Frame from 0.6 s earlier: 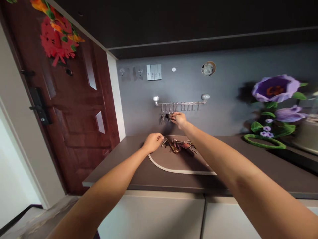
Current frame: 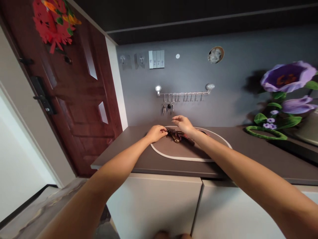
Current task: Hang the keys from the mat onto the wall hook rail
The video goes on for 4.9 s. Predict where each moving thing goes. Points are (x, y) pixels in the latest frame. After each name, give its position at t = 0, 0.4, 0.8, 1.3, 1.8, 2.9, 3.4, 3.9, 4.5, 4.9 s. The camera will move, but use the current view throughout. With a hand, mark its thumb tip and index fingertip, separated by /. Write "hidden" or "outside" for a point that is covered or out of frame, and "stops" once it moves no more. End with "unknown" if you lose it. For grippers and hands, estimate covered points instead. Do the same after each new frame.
black-headed key on a ring: (168, 132) (168, 132) (168, 133) (167, 129) (172, 127) (173, 125) (176, 125) (178, 125) (179, 107) (177, 105)
left hand: (168, 133)/(168, 132) (170, 135)/(169, 133) (167, 132)/(167, 134) (167, 124)/(167, 127) (172, 123)/(173, 125) (171, 121)/(170, 124) (174, 124)/(174, 128) (170, 125)/(169, 128) stops
right hand: (174, 121)/(173, 119) (176, 131)/(174, 129) (177, 130)/(174, 128) (177, 130)/(174, 128) (174, 127)/(174, 124) (176, 124)/(174, 125) (178, 122)/(177, 124) (180, 120)/(179, 122) (180, 102)/(180, 104) (179, 99)/(178, 100)

